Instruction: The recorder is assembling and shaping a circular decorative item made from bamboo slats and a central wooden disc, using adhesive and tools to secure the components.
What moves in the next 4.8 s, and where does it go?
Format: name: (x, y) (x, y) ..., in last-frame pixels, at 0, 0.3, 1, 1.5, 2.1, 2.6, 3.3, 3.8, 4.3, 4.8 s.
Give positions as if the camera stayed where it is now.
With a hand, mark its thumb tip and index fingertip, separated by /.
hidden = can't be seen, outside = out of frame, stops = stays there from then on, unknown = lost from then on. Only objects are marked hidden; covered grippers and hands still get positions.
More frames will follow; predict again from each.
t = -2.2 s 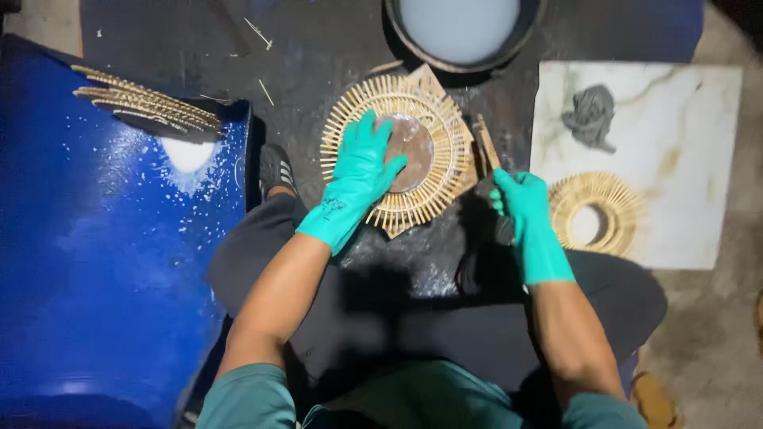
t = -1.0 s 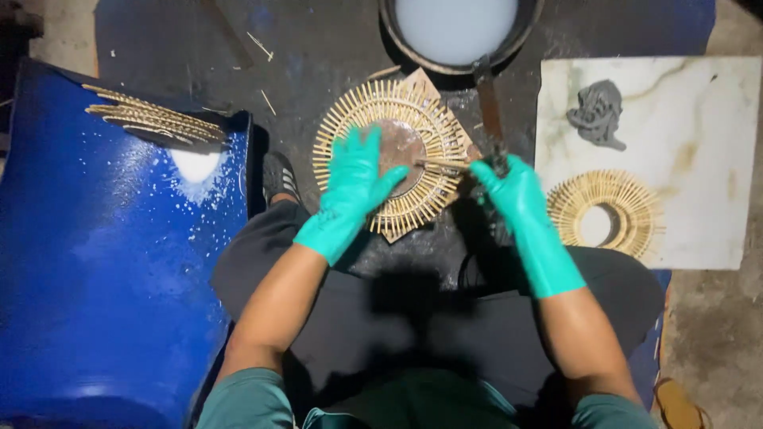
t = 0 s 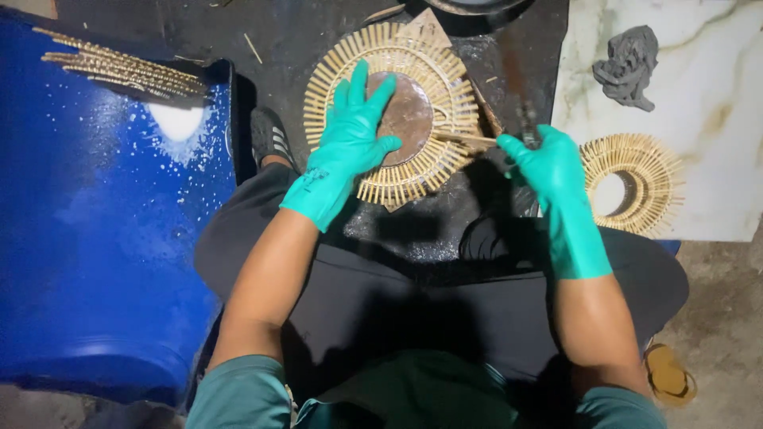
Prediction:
flat wooden stick: (486, 142) (499, 134) (491, 134) (486, 128) (480, 226) (474, 229) (490, 220) (496, 120) (490, 128) (497, 123)
long dark machete blade: (525, 107) (540, 102) (525, 96) (519, 96) (506, 245) (489, 240) (505, 236) (540, 89) (517, 114) (523, 99)
left hand: (398, 148)/(391, 79) (397, 145)/(410, 97) (398, 160)/(411, 92) (408, 158)/(408, 84) (412, 158)/(406, 85) (414, 155)/(405, 82) (412, 156)/(402, 82) (420, 154)/(404, 78) (414, 158)/(407, 80) (416, 155)/(399, 78)
right hand: (502, 141)/(525, 132) (511, 133)/(522, 135) (503, 133)/(529, 127) (501, 125)/(510, 133) (508, 221)/(478, 221) (491, 209)/(463, 215) (504, 194)/(468, 209) (505, 127)/(535, 126) (493, 130)/(510, 129) (502, 125)/(522, 120)

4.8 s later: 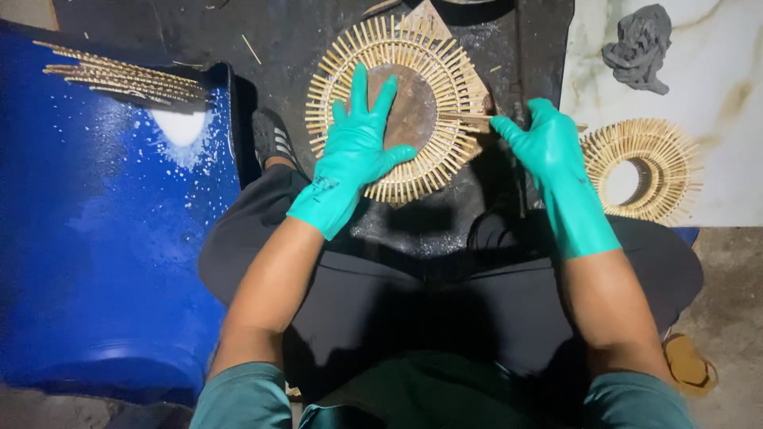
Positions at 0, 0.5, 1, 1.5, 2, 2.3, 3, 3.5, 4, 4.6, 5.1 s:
bamboo sunburst ring around a wooden disc: (393, 110) (392, 110) (395, 114) (397, 112) (398, 111) (399, 113) (400, 113) (402, 116) (404, 121) (404, 111) (398, 114)
flat wooden stick: (495, 120) (493, 118) (495, 124) (513, 108) (467, 172) (470, 184) (473, 192) (469, 188) (461, 192) (472, 181) (468, 186)
long dark machete blade: (521, 95) (526, 98) (529, 98) (558, 108) (569, 219) (573, 217) (599, 240) (576, 239) (576, 240) (563, 229) (573, 238)
left hand: (412, 157)/(391, 79) (408, 158)/(392, 80) (409, 165)/(398, 88) (406, 162)/(402, 88) (416, 152)/(406, 86) (416, 158)/(411, 88) (414, 158)/(413, 90) (415, 156)/(415, 88) (415, 155)/(417, 92) (409, 158)/(419, 103) (413, 159)/(412, 97)
right hand: (499, 123)/(521, 117) (500, 124)/(524, 119) (503, 129)/(531, 120) (524, 118)/(543, 109) (477, 181)/(482, 160) (477, 185)/(477, 171) (496, 185)/(496, 175) (483, 190)/(494, 182) (486, 174)/(485, 162) (490, 177)/(487, 165) (486, 191)/(485, 170)

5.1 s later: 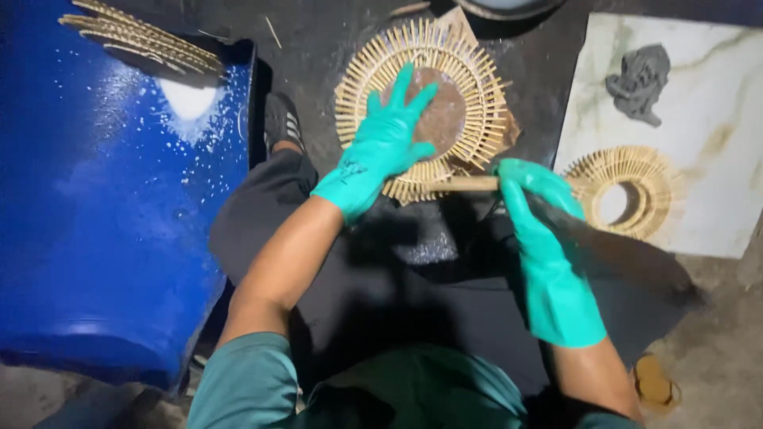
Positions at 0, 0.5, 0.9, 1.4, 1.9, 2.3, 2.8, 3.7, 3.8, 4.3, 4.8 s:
flat wooden stick: (491, 184) (503, 173) (499, 183) (518, 163) (503, 141) (497, 149) (530, 141) (499, 146) (506, 140) (509, 130) (513, 131)
long dark machete blade: (590, 242) (587, 220) (613, 237) (629, 207) (558, 132) (549, 139) (609, 132) (558, 120) (572, 117) (566, 106) (580, 108)
left hand: (428, 156)/(436, 94) (428, 159)/(436, 96) (420, 161)/(439, 95) (414, 158)/(438, 97) (421, 157)/(435, 89) (418, 160)/(435, 92) (423, 164)/(429, 92) (415, 169)/(435, 99) (407, 163)/(430, 108) (428, 159)/(437, 83) (428, 156)/(436, 81)
right hand: (509, 190)/(510, 170) (518, 179)/(521, 162) (513, 181)/(513, 170) (525, 166)/(533, 155) (508, 143)/(528, 144) (503, 149)/(514, 156) (540, 143)/(549, 152) (508, 145)/(528, 146) (517, 136)/(530, 146) (513, 128)/(527, 129) (522, 128)/(536, 136)

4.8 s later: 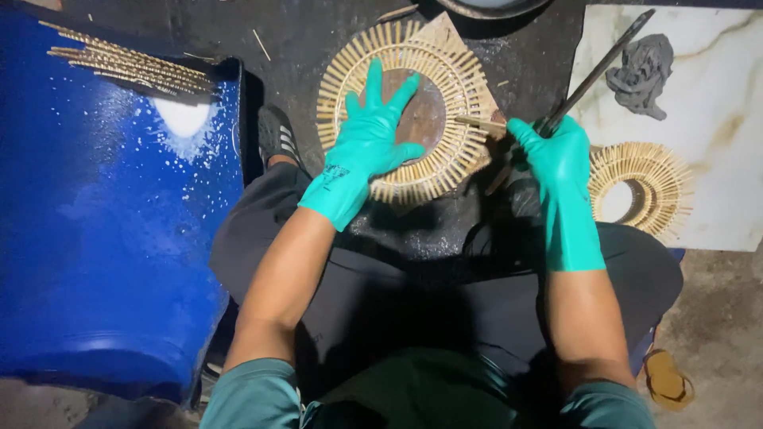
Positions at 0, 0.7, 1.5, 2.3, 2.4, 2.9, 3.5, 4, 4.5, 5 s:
bamboo sunburst ring around a wooden disc: (404, 112) (405, 115) (408, 118) (407, 118) (407, 121) (408, 117) (405, 121) (405, 124) (413, 121) (416, 128)
flat wooden stick: (504, 127) (498, 133) (499, 238) (474, 235) (490, 207) (495, 144) (502, 163) (512, 157) (543, 134) (507, 142)
long dark machete blade: (572, 101) (562, 103) (520, 241) (494, 240) (535, 204) (546, 126) (618, 188) (623, 178) (612, 130) (561, 125)
left hand: (418, 158)/(421, 82) (409, 169)/(430, 98) (420, 157)/(411, 80) (421, 156)/(407, 81) (421, 157)/(411, 81) (423, 160)/(412, 83) (418, 163)/(416, 88) (413, 175)/(412, 107) (408, 169)/(398, 95) (404, 177)/(415, 108)
right hand: (512, 125)/(528, 132) (506, 129)/(519, 130) (516, 220)/(499, 204) (487, 216)/(483, 198) (513, 201)/(525, 172) (503, 145)/(527, 142) (515, 160)/(523, 146) (526, 158)/(534, 145) (562, 138)/(572, 136) (518, 142)/(527, 135)

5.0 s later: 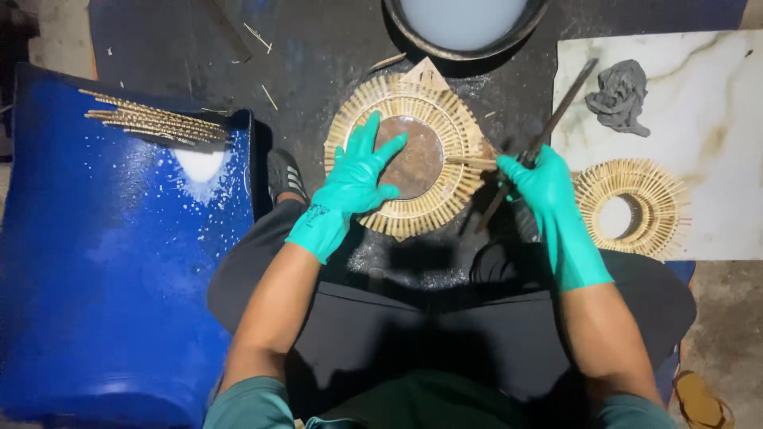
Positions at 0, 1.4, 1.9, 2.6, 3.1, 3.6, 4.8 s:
bamboo sunburst ring around a wooden disc: (404, 155) (400, 160) (397, 161) (413, 171) (416, 184) (398, 191) (415, 179)
flat wooden stick: (491, 162) (508, 197) (469, 257) (551, 138) hidden hidden (484, 209)
long dark machete blade: (539, 143) (535, 204) (490, 267) (604, 127) (469, 172) stops
left hand: (397, 201)/(402, 137) (400, 204)/(390, 134) (403, 205)/(391, 133) (344, 168)/(345, 157) (344, 190)/(342, 185) (403, 140)/(404, 135) (384, 132)/(373, 126)
right hand: (500, 161)/(510, 154) (530, 180)/(521, 171) (478, 237)/(461, 226) (575, 137)/(600, 107) (484, 191)/(514, 157) (428, 144)/(446, 142) (477, 75)/(489, 76)

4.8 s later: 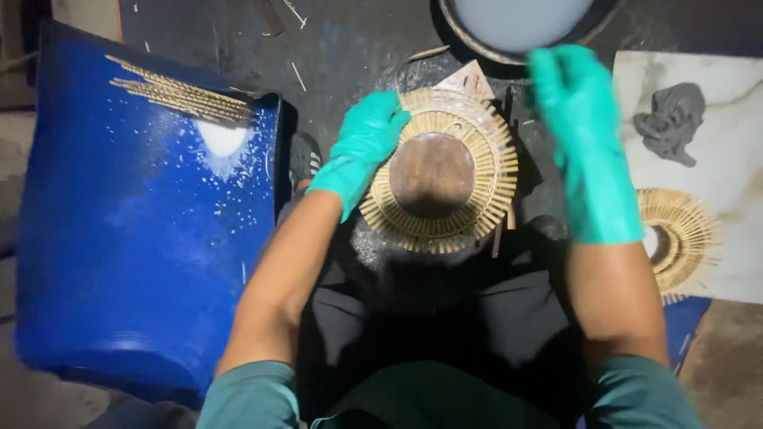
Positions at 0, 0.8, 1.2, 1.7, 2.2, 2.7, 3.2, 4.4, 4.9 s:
left hand: (408, 119)/(396, 111) (426, 166)/(389, 104) (429, 171)/(401, 98) (421, 173)/(394, 104) (422, 180)/(388, 110) (421, 180)/(393, 105) (423, 175)/(392, 105) (417, 173)/(381, 111) (410, 182)/(374, 124)
right hand: (520, 68)/(532, 70) (502, 91)/(521, 118) (464, 108)/(493, 115) (483, 118)/(502, 129) (476, 106)/(501, 118) (467, 115)/(492, 121) (469, 132)/(495, 136) (489, 114)/(510, 130) (473, 105)/(498, 109)

